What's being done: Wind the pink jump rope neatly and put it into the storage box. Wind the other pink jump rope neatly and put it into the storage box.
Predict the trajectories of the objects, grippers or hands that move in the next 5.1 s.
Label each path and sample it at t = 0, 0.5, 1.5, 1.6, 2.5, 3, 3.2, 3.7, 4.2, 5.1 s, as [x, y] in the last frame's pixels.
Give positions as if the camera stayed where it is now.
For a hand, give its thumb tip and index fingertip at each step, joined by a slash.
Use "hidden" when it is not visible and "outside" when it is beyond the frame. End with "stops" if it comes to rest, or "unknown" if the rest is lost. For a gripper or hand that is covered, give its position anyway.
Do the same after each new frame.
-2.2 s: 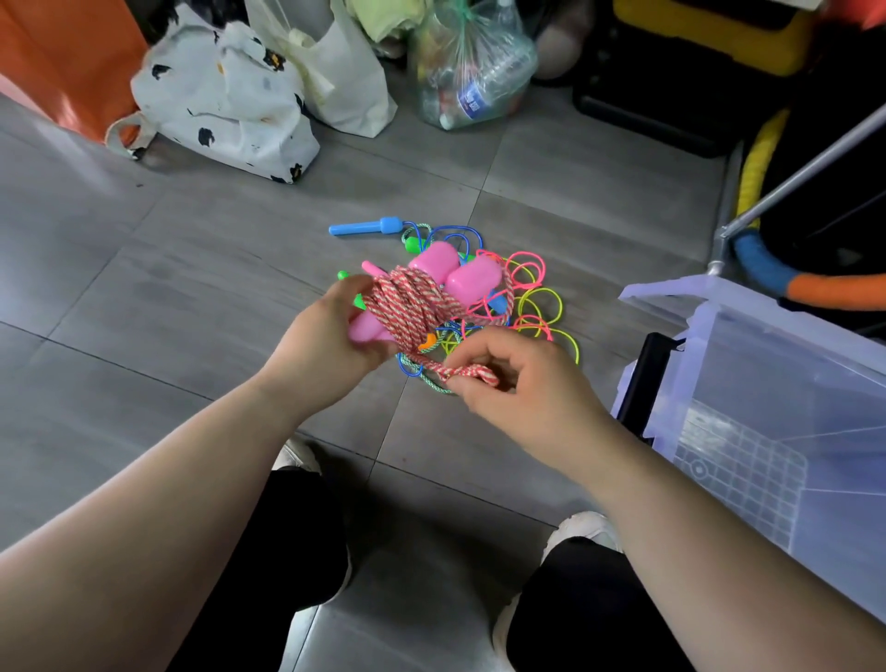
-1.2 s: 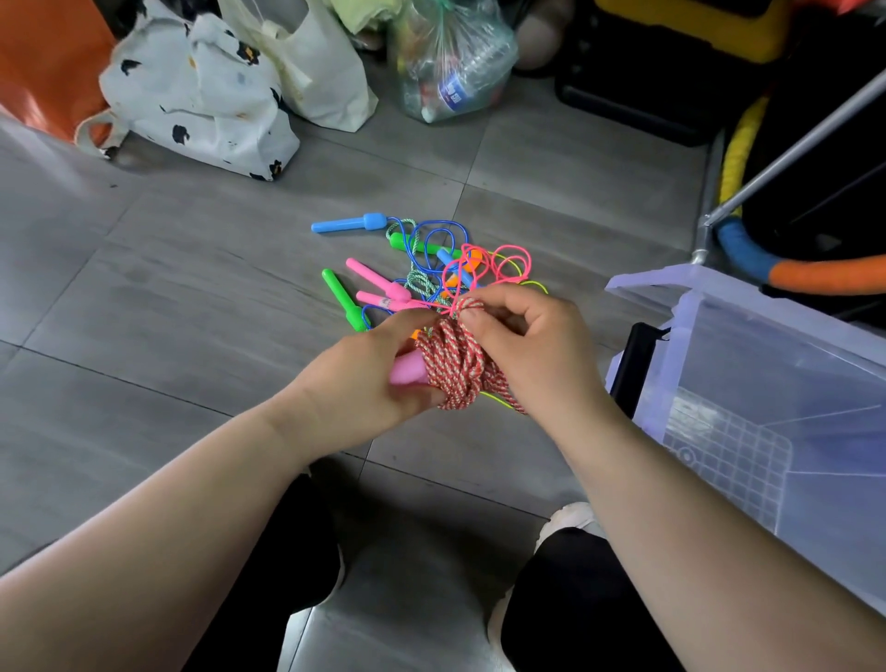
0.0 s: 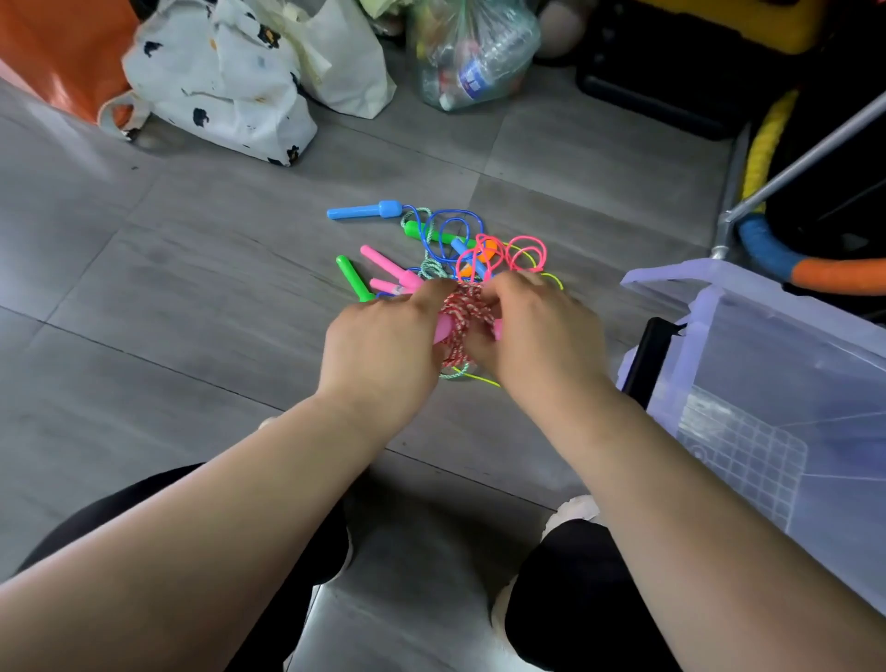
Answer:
pink-handled jump rope with red-and-white braided cord: [465, 321] [460, 311] [480, 360] [476, 361] [570, 282] [791, 294] [815, 382] [678, 407] [651, 397] [647, 385]
left hand: [438, 329]/[448, 279] [445, 309]/[452, 247] [462, 368]/[460, 343] [454, 373]/[448, 366] [557, 318]/[543, 312] [651, 366]/[663, 331] [687, 376]/[703, 375] [691, 397]/[683, 358] [695, 390]/[691, 353] [654, 389]/[656, 385]
right hand: [466, 306]/[479, 278] [456, 311]/[460, 314] [468, 297]/[466, 297] [464, 301]/[457, 301] [522, 301]/[524, 318] [752, 303]/[726, 300] [786, 392]/[764, 387] [665, 415]/[659, 425] [645, 407]/[662, 401] [749, 385]/[748, 383]

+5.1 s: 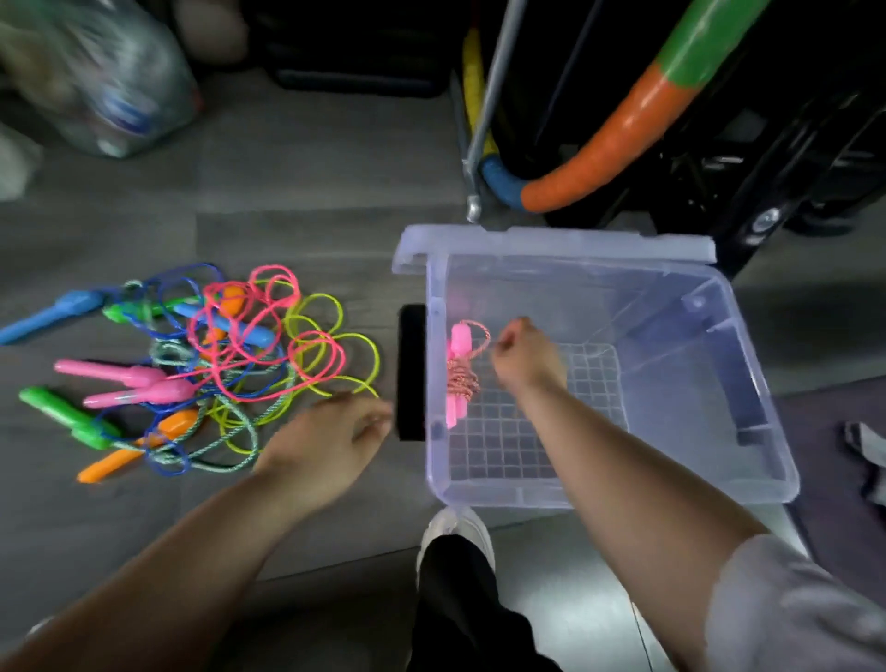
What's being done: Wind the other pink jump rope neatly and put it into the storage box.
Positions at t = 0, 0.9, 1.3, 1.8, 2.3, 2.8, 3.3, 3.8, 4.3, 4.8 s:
pink jump rope with smooth neon pink cord: [187, 374] [187, 374] [188, 386] [179, 347] [11, 148] outside [57, 533] [77, 489] [59, 507] [73, 513]
left hand: [386, 405]/[398, 393] outside outside outside outside unknown
right hand: [503, 340]/[508, 335] [168, 398]/[161, 379] [179, 382]/[178, 373] [134, 373]/[151, 348] outside outside outside [63, 368]/[7, 366] [143, 237]/[82, 243] [67, 399]/outside

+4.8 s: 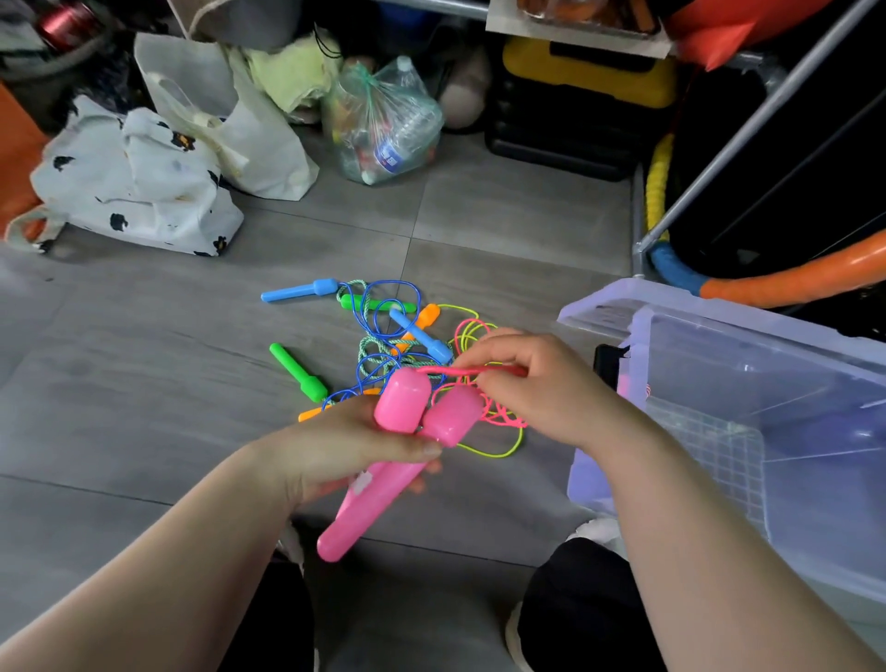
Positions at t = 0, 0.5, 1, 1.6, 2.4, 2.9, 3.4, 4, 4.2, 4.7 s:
pink jump rope with smooth neon pink cord: [401, 441] [345, 365] [350, 368] [385, 389] [402, 382] [417, 375] [400, 410] [403, 418] [391, 509] [436, 500]
left hand: [445, 467]/[445, 445] [373, 364]/[393, 356] [383, 368]/[376, 364] [417, 389]/[411, 379] [410, 389]/[401, 357] [413, 412]/[401, 406] [426, 430]/[423, 422] [399, 440]/[386, 445] [389, 536]/[391, 524] [437, 565]/[433, 556]
right hand: [473, 372]/[435, 366] [448, 362]/[444, 372] [478, 421]/[478, 349] [445, 405]/[442, 390] [425, 380]/[429, 381] [486, 319]/[485, 341] [459, 341]/[432, 342] [435, 472]/[416, 460] [407, 510]/[397, 510] [422, 432]/[428, 429]

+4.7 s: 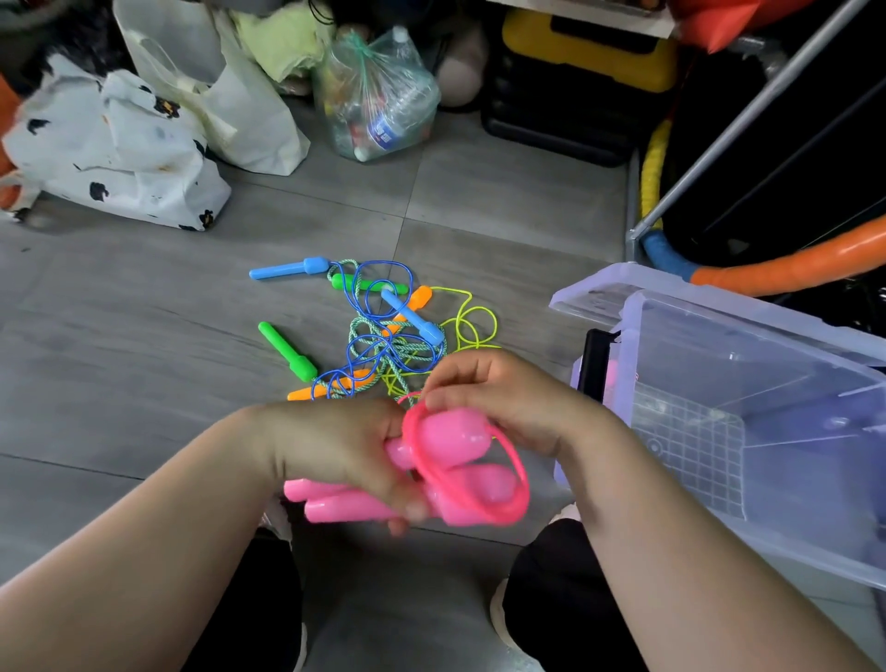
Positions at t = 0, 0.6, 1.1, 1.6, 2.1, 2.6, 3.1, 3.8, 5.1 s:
pink jump rope with smooth neon pink cord: [429, 474] [391, 358] [429, 347] [419, 352] [417, 315] [411, 401] [444, 470] [360, 333] [393, 330]
left hand: [429, 536]/[425, 528] [419, 382]/[394, 384] [455, 399]/[444, 395] [417, 396]/[406, 404] [414, 373]/[412, 372] [396, 411]/[391, 390] [398, 509]/[408, 498] [346, 363]/[314, 339] [372, 349]/[355, 332]
right hand: [415, 409]/[421, 404] [397, 338]/[412, 401] [435, 318]/[445, 357] [500, 320]/[551, 273] [470, 325]/[463, 339] [418, 428]/[403, 414] [431, 418]/[429, 418] [399, 395]/[400, 399] [399, 416]/[395, 419]

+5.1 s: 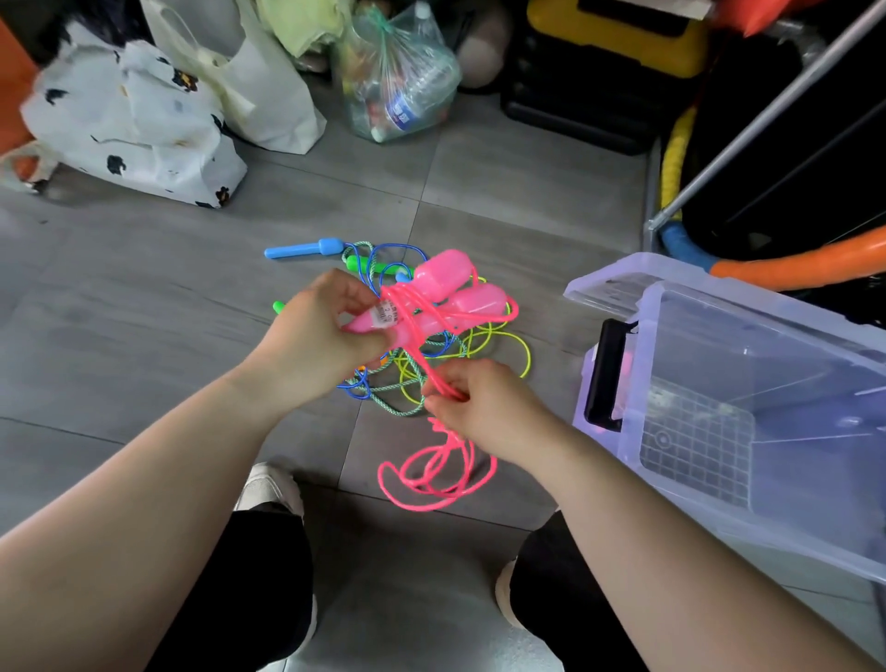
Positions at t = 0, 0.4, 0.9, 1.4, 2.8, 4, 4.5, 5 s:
pink jump rope with smooth neon pink cord: [418, 310] [396, 301] [389, 334] [453, 447] [423, 400] [439, 298] [398, 327] [419, 418]
left hand: [397, 329]/[382, 311] [382, 309]/[371, 254] [368, 342]/[363, 305] [428, 453]/[447, 434] [412, 398]/[417, 377] [406, 292]/[415, 307] [385, 309]/[369, 304] [425, 406]/[408, 389]
right hand: [421, 396]/[416, 399] [429, 385]/[415, 385] [446, 381]/[413, 377] [432, 367]/[432, 361] [416, 379]/[412, 370] [452, 336]/[458, 349] [418, 365]/[411, 371] [430, 370]/[439, 365]

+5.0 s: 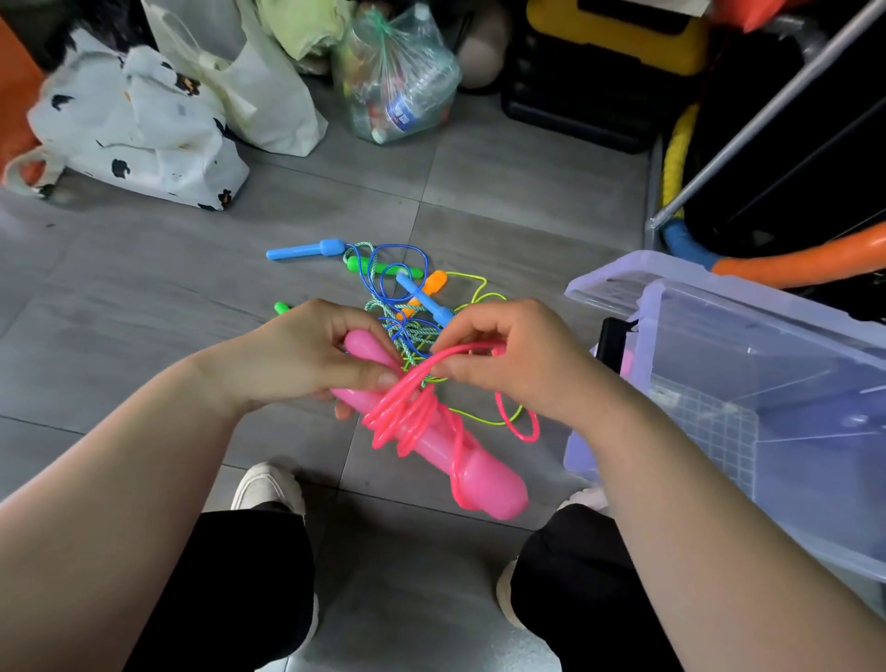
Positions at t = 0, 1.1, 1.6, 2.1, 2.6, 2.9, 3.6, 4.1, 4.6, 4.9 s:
pink jump rope with smooth neon pink cord: [413, 416] [341, 273] [332, 262] [438, 305] [376, 320] [425, 366] [404, 350] [441, 329] [419, 284] [450, 292]
left hand: [418, 404]/[403, 387] [308, 240]/[303, 231] [289, 233]/[287, 222] [393, 272]/[416, 280] [353, 290]/[361, 279] [409, 351]/[411, 336] [387, 320]/[392, 310] [381, 309]/[398, 326] [365, 266]/[383, 267] [401, 283]/[398, 228]
right hand: [425, 368]/[432, 363] [434, 393]/[395, 379] [504, 405]/[480, 403] [403, 367]/[405, 337] [461, 331]/[442, 322] [479, 337]/[461, 303] [459, 345]/[437, 337] [494, 328]/[490, 331] [430, 341]/[427, 346] [409, 322]/[436, 348]

